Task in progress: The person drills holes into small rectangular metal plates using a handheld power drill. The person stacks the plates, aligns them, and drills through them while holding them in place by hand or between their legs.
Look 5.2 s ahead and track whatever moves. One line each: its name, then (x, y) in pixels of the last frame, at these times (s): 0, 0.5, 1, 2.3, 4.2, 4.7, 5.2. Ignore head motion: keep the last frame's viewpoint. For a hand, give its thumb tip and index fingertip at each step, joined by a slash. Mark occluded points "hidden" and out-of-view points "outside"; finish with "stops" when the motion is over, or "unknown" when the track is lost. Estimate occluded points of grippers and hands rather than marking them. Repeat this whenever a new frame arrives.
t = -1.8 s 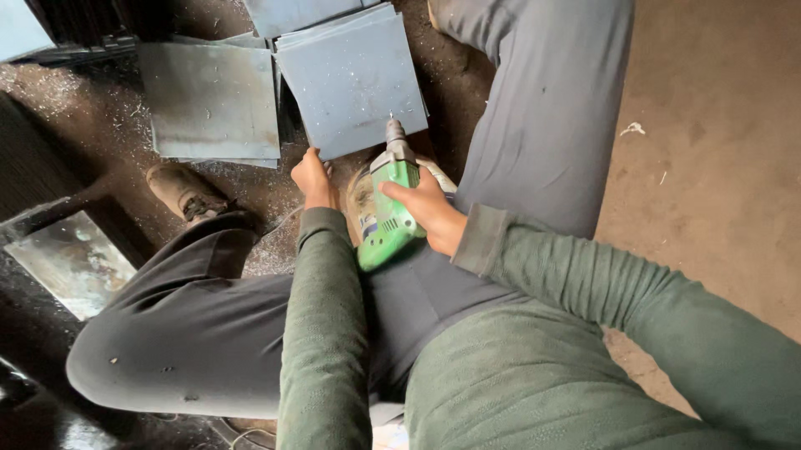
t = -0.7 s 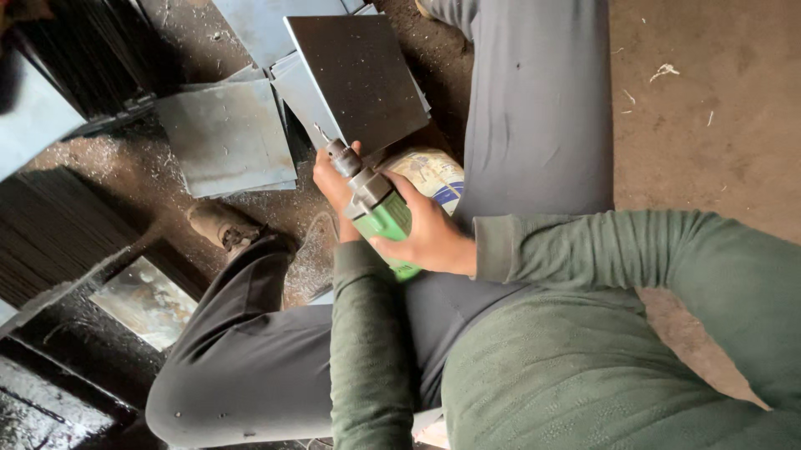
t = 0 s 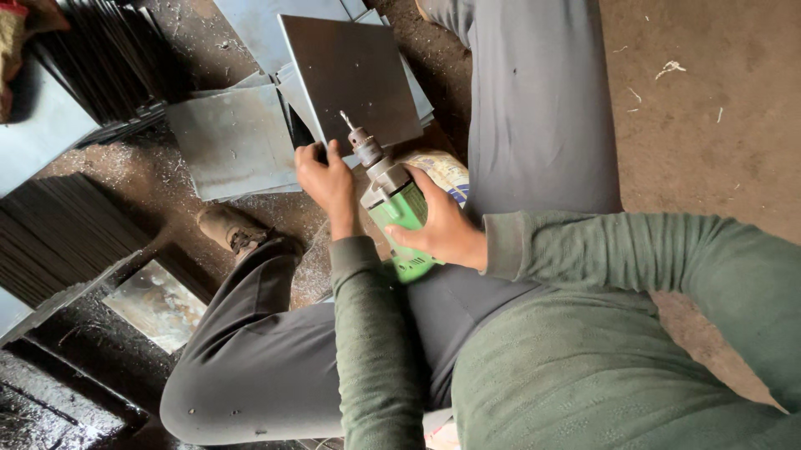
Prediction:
green power drill: (398, 207) (401, 197) (395, 202) (395, 194) (390, 193) (386, 202) (381, 199)
bunch of blue-grey metal plates: (353, 82) (329, 138) (313, 118) (317, 113) hidden (269, 139) (200, 187)
left hand: (332, 141)/(324, 146) (281, 183)/(276, 171) (277, 173)/(272, 173) (302, 137)/(273, 134) unknown
right hand: (389, 230)/(393, 167) (393, 216)/(393, 163) (392, 224)/(390, 163) (388, 215)/(386, 155) (379, 205)/(372, 157) (378, 213)/(365, 171) (372, 201)/(359, 167)

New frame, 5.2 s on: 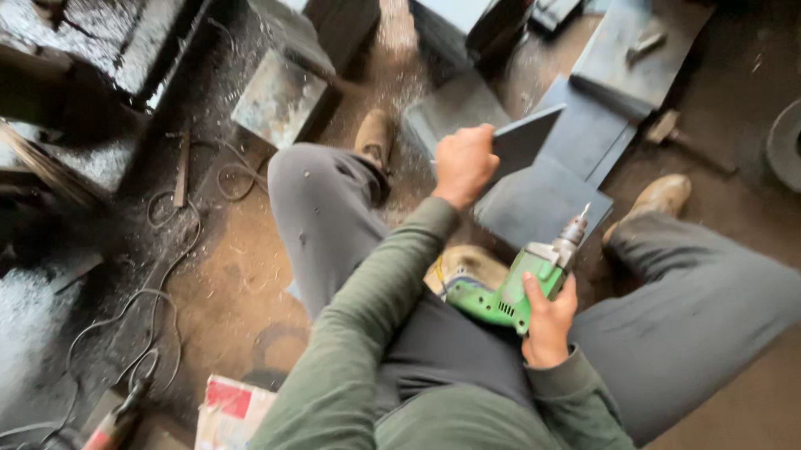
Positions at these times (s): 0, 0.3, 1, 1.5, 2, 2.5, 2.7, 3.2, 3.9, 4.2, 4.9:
green power drill: (528, 281) (530, 279) (508, 262) (500, 242) (509, 233) (512, 236) (512, 231) (509, 222) stops
bunch of blue-grey metal plates: (516, 141) (384, 37) (275, 248) (318, 277) (314, 263) (314, 263) (310, 259) (318, 267) (318, 260) stops
left hand: (490, 144)/(489, 141) (340, 64)/(343, 56) (265, 248)/(253, 247) (305, 281)/(298, 273) (294, 266)/(281, 258) (379, 279)/(375, 274) (397, 265)/(397, 258) (396, 267)/(394, 262) (392, 262)/(394, 262) stops
right hand: (528, 275)/(548, 256) (527, 269)/(542, 252) (511, 252)/(517, 232) (493, 239)/(505, 219) (497, 238)/(507, 220) (500, 238)/(507, 224) (501, 234)/(507, 221) (491, 227)/(501, 216) stops

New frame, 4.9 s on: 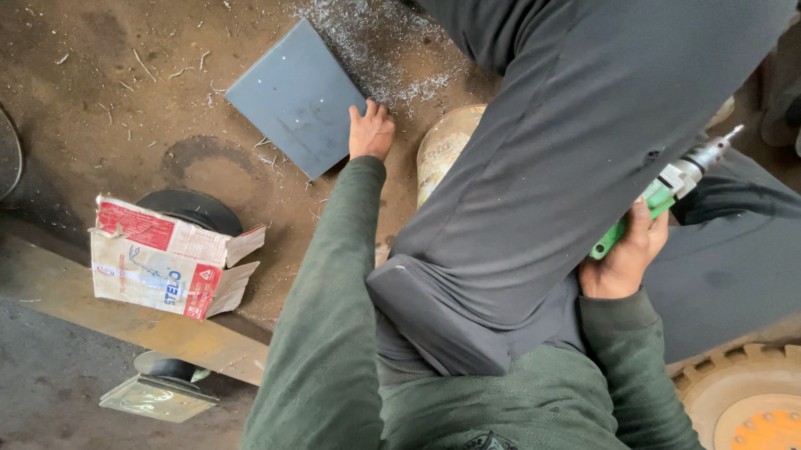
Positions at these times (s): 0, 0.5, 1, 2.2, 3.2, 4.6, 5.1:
green power drill: (653, 198) (640, 194) (645, 183) (587, 212) (582, 190) stops
bunch of blue-grey metal plates: (300, 99) (304, 90) (311, 85) hidden hidden (363, 140) (363, 140)
left hand: (386, 122)/(385, 120) (324, 36)/(296, 21) (302, 13)/(265, 8) (724, 144)/(734, 98) (549, 223)/(555, 200) stops
right hand: (640, 198)/(641, 178) (632, 193)/(634, 175) (635, 183)/(636, 164) (616, 202)/(604, 186) (597, 184)/(580, 179) stops

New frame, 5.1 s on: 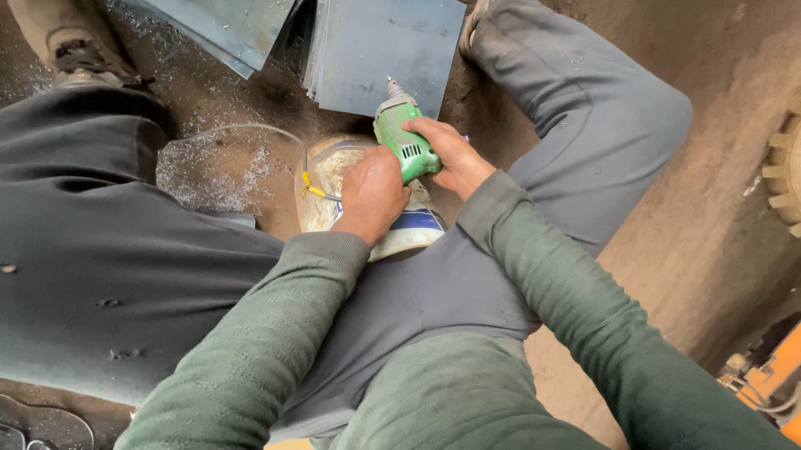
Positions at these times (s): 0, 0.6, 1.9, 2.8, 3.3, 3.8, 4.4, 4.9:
green power drill: (403, 134) (403, 133) (394, 99) (402, 100) (403, 98) (401, 94) (401, 100) (397, 102)
left hand: (404, 188)/(385, 165) (404, 186)/(385, 161) (442, 162)/(395, 107) (453, 168)/(428, 136) (454, 165)/(432, 141) (453, 160)/(431, 139) (453, 160)/(429, 139) (439, 153)/(409, 98)
right hand: (407, 121)/(400, 125) (409, 120)/(399, 120) (411, 90)/(405, 87) (423, 106)/(408, 97) (423, 104)/(410, 94) (424, 105)/(411, 95) (424, 106)/(413, 97) (423, 93)/(410, 85)

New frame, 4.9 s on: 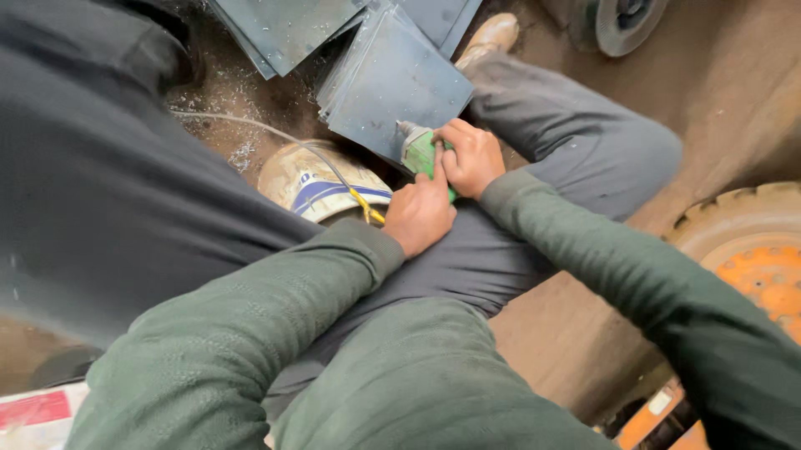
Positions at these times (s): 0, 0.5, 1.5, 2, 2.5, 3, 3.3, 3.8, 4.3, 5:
green power drill: (423, 151) (437, 160) (440, 140) (442, 139) (443, 136) (455, 198) (458, 194) (464, 177) (457, 163) (484, 121)
left hand: (447, 206)/(434, 151) (446, 209)/(457, 159) (447, 197)/(456, 146) (451, 193)/(458, 144) (450, 196)/(462, 139) (454, 154)/(468, 121) (469, 156)/(499, 117) (463, 165)/(488, 136) (467, 211)/(449, 189) (515, 174)/(483, 156)
right hand: (450, 150)/(440, 141) (459, 137)/(452, 127) (465, 130)/(455, 115) (467, 127)/(456, 112) (472, 121)/(462, 110) (467, 133)/(466, 130) (472, 141)/(464, 135) (480, 134)/(477, 132) (480, 138)/(474, 129) (489, 117)/(485, 98)

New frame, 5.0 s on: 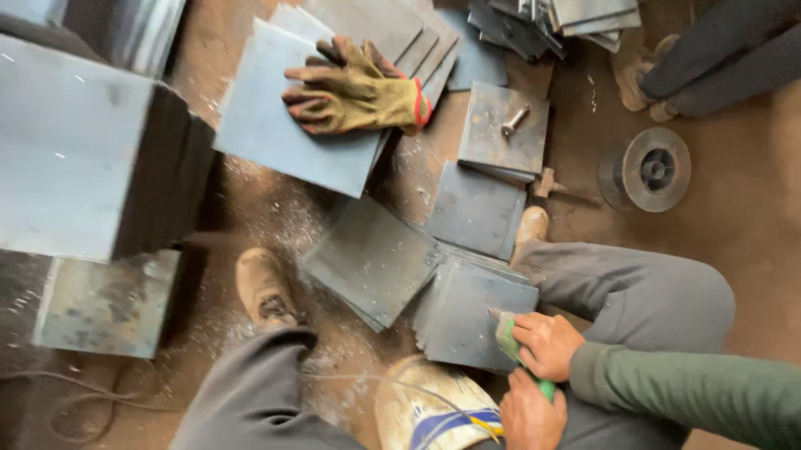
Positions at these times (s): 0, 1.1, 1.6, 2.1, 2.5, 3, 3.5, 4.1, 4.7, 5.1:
green power drill: (517, 344) (493, 301) (492, 302) (491, 304) (493, 304) (501, 318) (530, 329) (523, 316) stops
left hand: (556, 382)/(524, 368) (542, 350)/(512, 347) (542, 350)/(511, 347) (545, 353)/(514, 349) (545, 351)/(513, 347) (547, 361)/(516, 354) (549, 379)/(528, 359) (550, 361)/(522, 343) stops
right hand: (520, 348)/(512, 334) (517, 310)/(502, 296) (516, 312)/(504, 299) (519, 314)/(508, 301) (516, 315)/(503, 301) (524, 323)/(513, 313) (538, 318)/(530, 306) (527, 305)/(521, 283) stops

